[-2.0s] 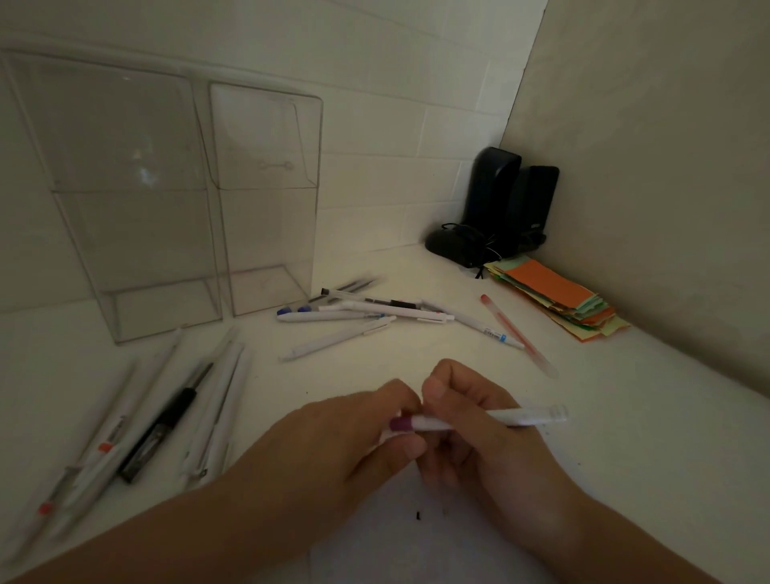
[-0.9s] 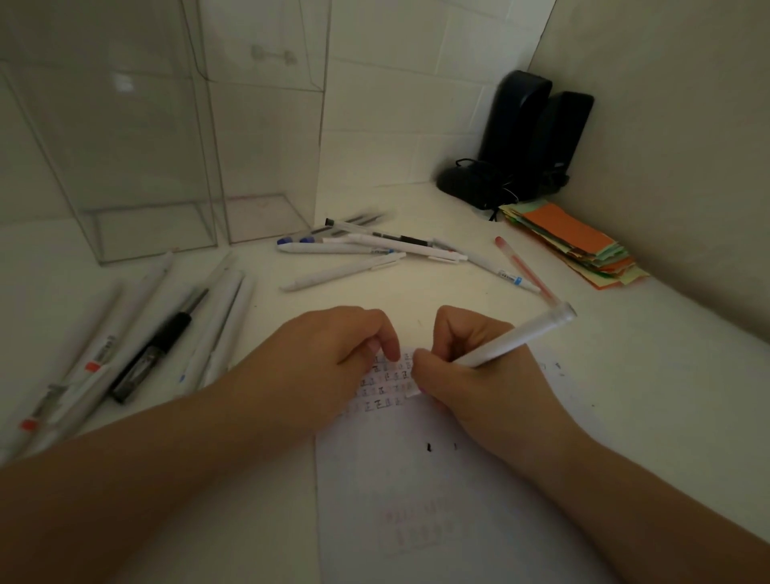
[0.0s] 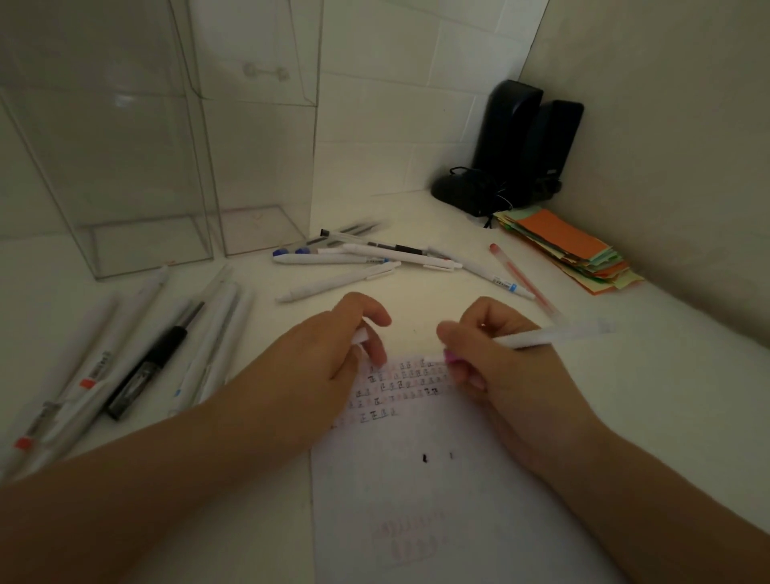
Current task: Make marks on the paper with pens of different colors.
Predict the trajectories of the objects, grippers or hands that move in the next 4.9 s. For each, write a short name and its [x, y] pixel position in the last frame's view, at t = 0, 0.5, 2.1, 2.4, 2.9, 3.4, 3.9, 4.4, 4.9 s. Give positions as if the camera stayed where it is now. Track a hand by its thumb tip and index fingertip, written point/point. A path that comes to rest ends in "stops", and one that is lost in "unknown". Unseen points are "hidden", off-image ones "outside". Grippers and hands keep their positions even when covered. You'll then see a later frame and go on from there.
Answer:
white pen cap: [360, 336] [384, 346] outside hidden hidden hidden hidden hidden hidden
white click pen with blue label: [338, 282] [338, 282] [338, 282] [338, 282] [338, 282] [338, 282] [338, 282] [375, 261] [470, 304]
left hand: [365, 326]/[398, 319] [406, 353]/[404, 363] [489, 416]/[483, 442] unknown
right hand: [429, 333]/[460, 349] [463, 305]/[481, 345] outside unknown

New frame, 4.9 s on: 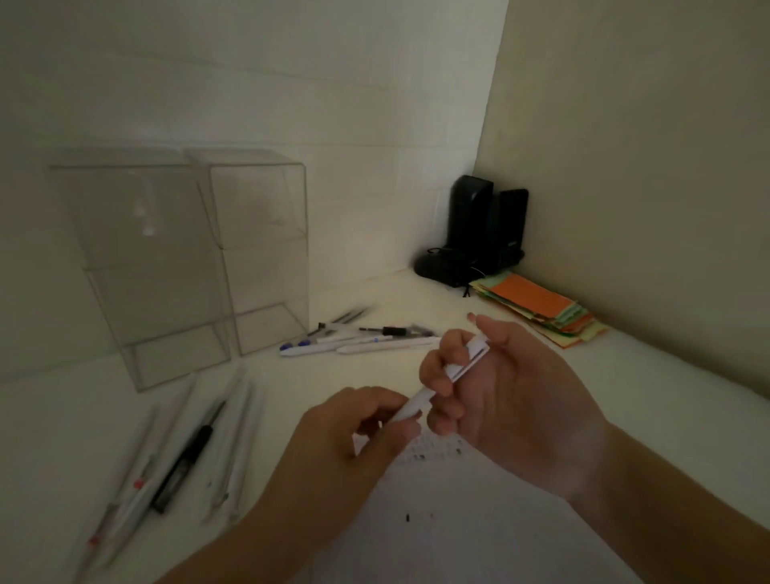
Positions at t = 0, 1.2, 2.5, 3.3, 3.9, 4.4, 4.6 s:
white click pen with blue label: [427, 393] [476, 410] [471, 404] [467, 409] [429, 394] [420, 397] [389, 442]
left hand: [429, 420]/[426, 420] [409, 540]/[423, 436] [421, 537]/[417, 440] [413, 512]/[405, 439] [383, 422]/[381, 434] [368, 421]/[394, 404] [351, 421]/[389, 416]
right hand: [466, 317]/[456, 363] [396, 441]/[423, 447] [391, 439]/[422, 448] [430, 380]/[421, 422] [492, 344]/[431, 382] [470, 362]/[407, 391] [376, 460]/[359, 434]

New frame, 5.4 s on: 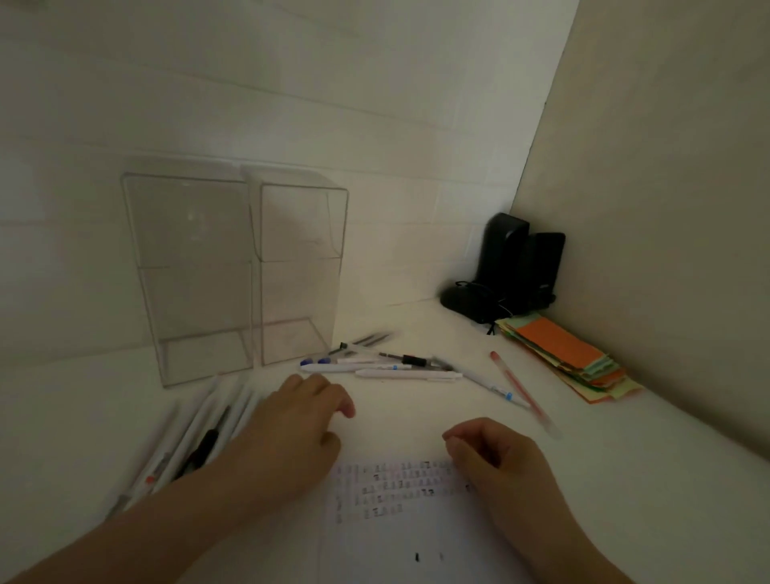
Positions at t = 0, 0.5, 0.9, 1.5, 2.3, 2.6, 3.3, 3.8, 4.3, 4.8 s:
clear gel pen with black grip: [395, 356] [400, 363] [397, 413] [457, 423] [481, 404] [491, 396] [479, 482] [513, 437] [496, 455] [490, 456]
black pen cap: hidden hidden hidden hidden hidden [477, 440] [407, 488] [354, 443] [367, 461] [369, 462]
white click pen with red label: [409, 374] [417, 376] [429, 410] hidden hidden [414, 435] stops
white pen with orange band: hidden hidden [398, 393] [434, 409] [390, 412] [397, 412] stops
clear pen with blue end: hidden [341, 350] [351, 349] [367, 367] [392, 396] [405, 394] stops
left hand: [332, 414]/[359, 392] [401, 368]/[401, 347] [424, 416]/[405, 354] [433, 432]/[443, 382] [469, 454]/[454, 374] [411, 430]/[419, 372] [414, 489]/[418, 492] [362, 441]/[375, 435] [366, 457]/[393, 465] [366, 457]/[399, 463]
right hand: [448, 439]/[443, 446] [445, 437]/[440, 444] [444, 437]/[439, 449] [457, 435]/[454, 400] [445, 440]/[427, 435] [480, 401]/[471, 399] [409, 466]/[428, 470] [445, 427]/[460, 457] [419, 463]/[445, 482] [417, 466]/[443, 483]

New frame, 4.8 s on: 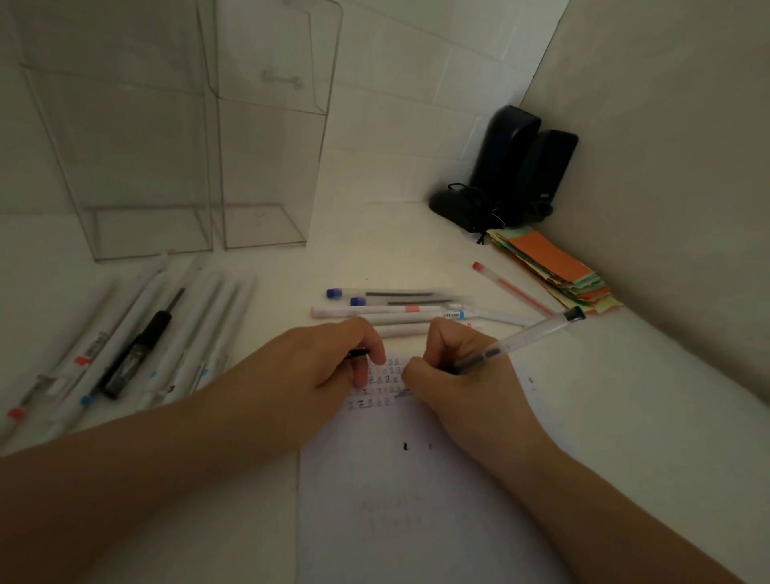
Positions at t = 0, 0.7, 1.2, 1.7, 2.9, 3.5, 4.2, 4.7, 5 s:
clear gel pen with black grip: [493, 352] [491, 350] [521, 349] [502, 351] [275, 296] [254, 302] stops
black pen cap: [356, 353] [356, 354] [360, 344] [362, 353] hidden [227, 348] stops
white click pen with red label: [403, 332] [403, 332] [403, 332] [403, 332] [403, 332] [398, 347] [419, 333] [430, 345] [519, 335]
left hand: [350, 350]/[388, 357] [346, 354]/[388, 358] [374, 352]/[411, 331] [387, 381]/[402, 368] [298, 321]/[292, 326] [382, 357]/[374, 352] [378, 349]/[391, 330] [392, 373]/[408, 349] [391, 440]/[392, 384]
right hand: [406, 363]/[436, 378] [403, 366]/[436, 381] [421, 333]/[454, 357] [463, 310]/[423, 353] [443, 342]/[427, 324] [416, 346]/[406, 343] [498, 286]/[446, 309] [517, 372]/[405, 347] [481, 317]/[489, 322]

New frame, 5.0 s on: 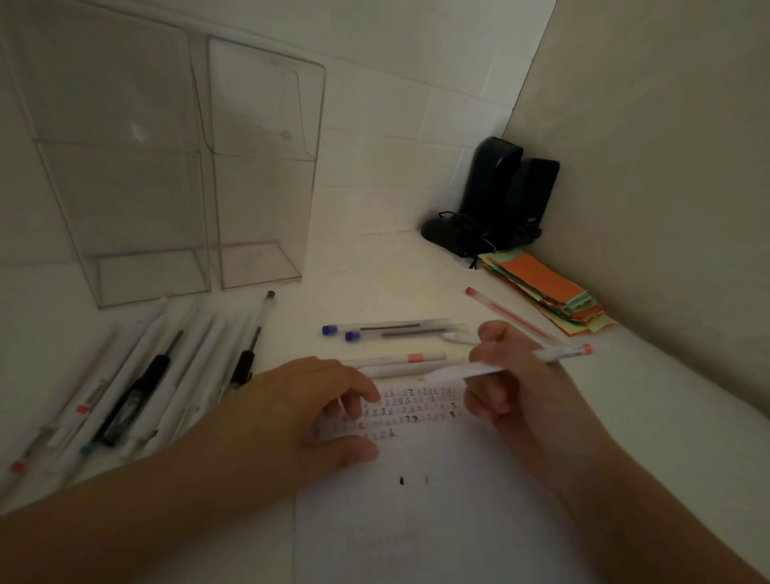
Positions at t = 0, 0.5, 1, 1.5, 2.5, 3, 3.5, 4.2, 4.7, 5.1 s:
white click pen with red label: [508, 364] [492, 381] [488, 378] [488, 380] [473, 411] [416, 420] [351, 411] [289, 367] [253, 340] [253, 340]
white click pen with blue label: [397, 371] [397, 371] [397, 371] [397, 371] [397, 371] [397, 371] [397, 371] [422, 336] [414, 355] [405, 368]
left hand: [382, 479]/[385, 419] [381, 506]/[386, 425] [375, 504]/[381, 424] [373, 503]/[382, 425] [396, 524]/[406, 400] [405, 491]/[432, 432] [381, 476]/[372, 440] [316, 351]/[304, 372] [365, 374]/[378, 360] [370, 387]/[381, 374]
right hand: [470, 347]/[477, 353] [405, 398]/[431, 408] [403, 393]/[434, 405] [407, 398]/[435, 409] [421, 340]/[426, 372] [392, 381]/[397, 359] [432, 374]/[425, 335] [437, 350]/[433, 354] [498, 320]/[429, 338] [477, 325]/[427, 356]

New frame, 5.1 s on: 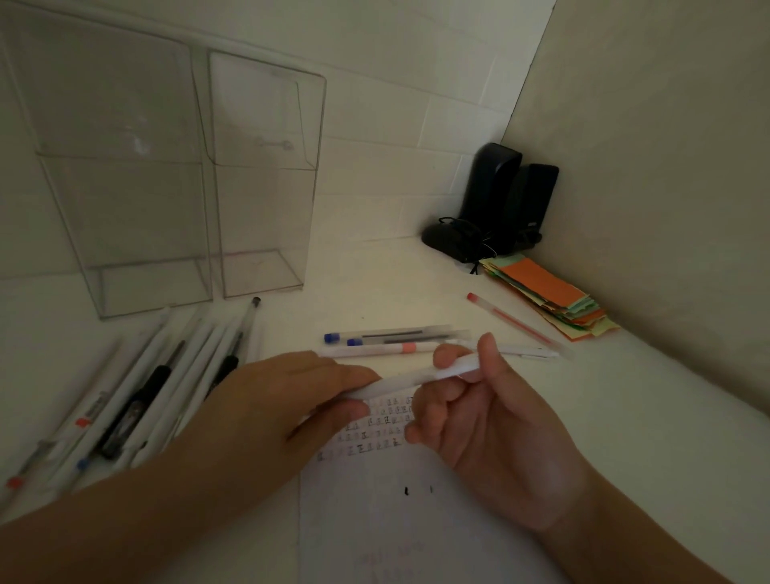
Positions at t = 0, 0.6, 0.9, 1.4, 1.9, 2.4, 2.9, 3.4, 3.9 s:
white click pen with blue label: [409, 379] [518, 371] [511, 389] [499, 384] [500, 384] [497, 386] [459, 412] [424, 427] [312, 415]
left hand: [373, 396]/[384, 383] [386, 489]/[391, 413] [386, 492]/[388, 422] [382, 496]/[387, 423] [383, 495]/[384, 423] [385, 496]/[386, 422] [397, 478]/[401, 393] [416, 488]/[447, 459] [343, 441]/[324, 431]
right hand: [479, 333]/[430, 364] [471, 354]/[450, 371] [416, 398]/[442, 410] [415, 400]/[446, 414] [415, 403]/[446, 417] [412, 405]/[443, 419] [427, 348]/[441, 378] [400, 390]/[400, 418] [403, 371]/[408, 314]

